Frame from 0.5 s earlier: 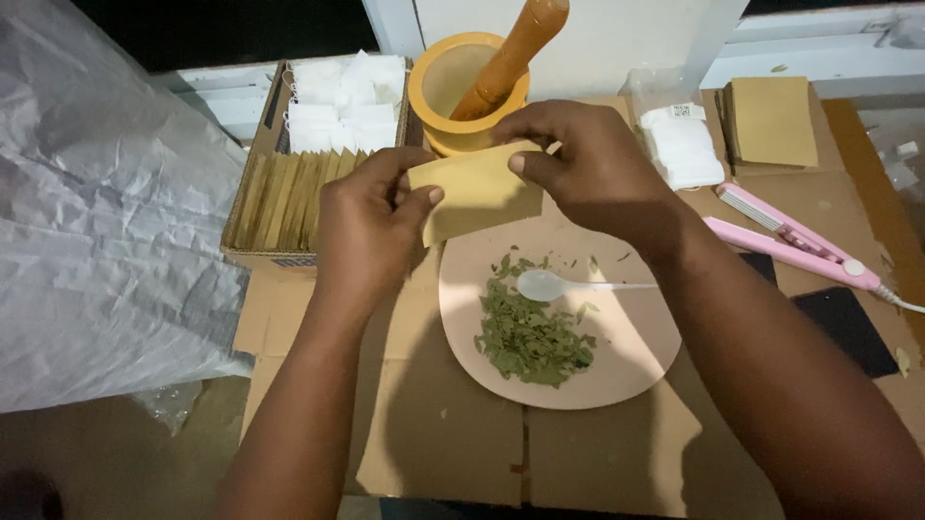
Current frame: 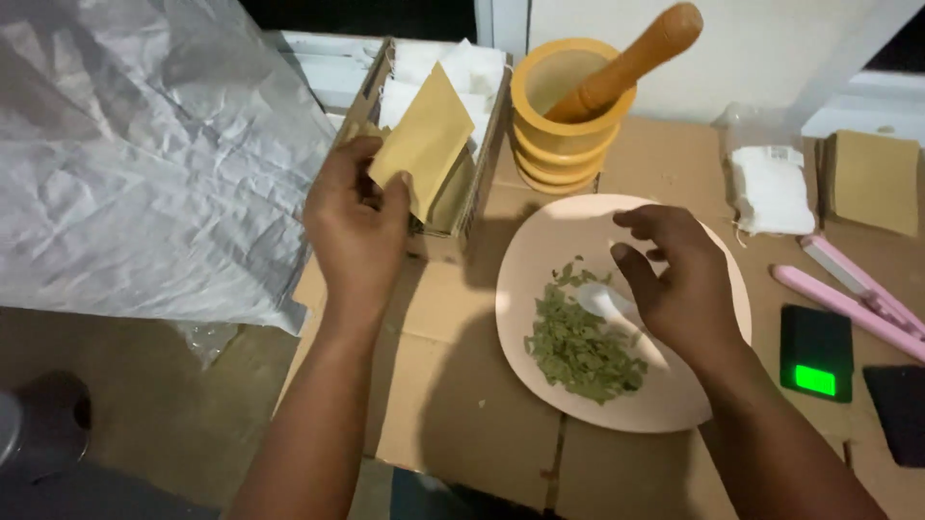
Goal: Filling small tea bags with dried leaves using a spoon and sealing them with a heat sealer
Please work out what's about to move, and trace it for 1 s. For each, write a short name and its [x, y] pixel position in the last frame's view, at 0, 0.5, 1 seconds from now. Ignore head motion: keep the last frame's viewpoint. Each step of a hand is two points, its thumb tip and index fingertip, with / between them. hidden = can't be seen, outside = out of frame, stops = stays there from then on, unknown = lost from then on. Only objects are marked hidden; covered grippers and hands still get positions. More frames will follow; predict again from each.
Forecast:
brown paper sachet: [423, 140] [449, 150] [460, 174]
left hand: [400, 175]/[381, 139] [423, 180]/[423, 147] [433, 200]/[436, 201]

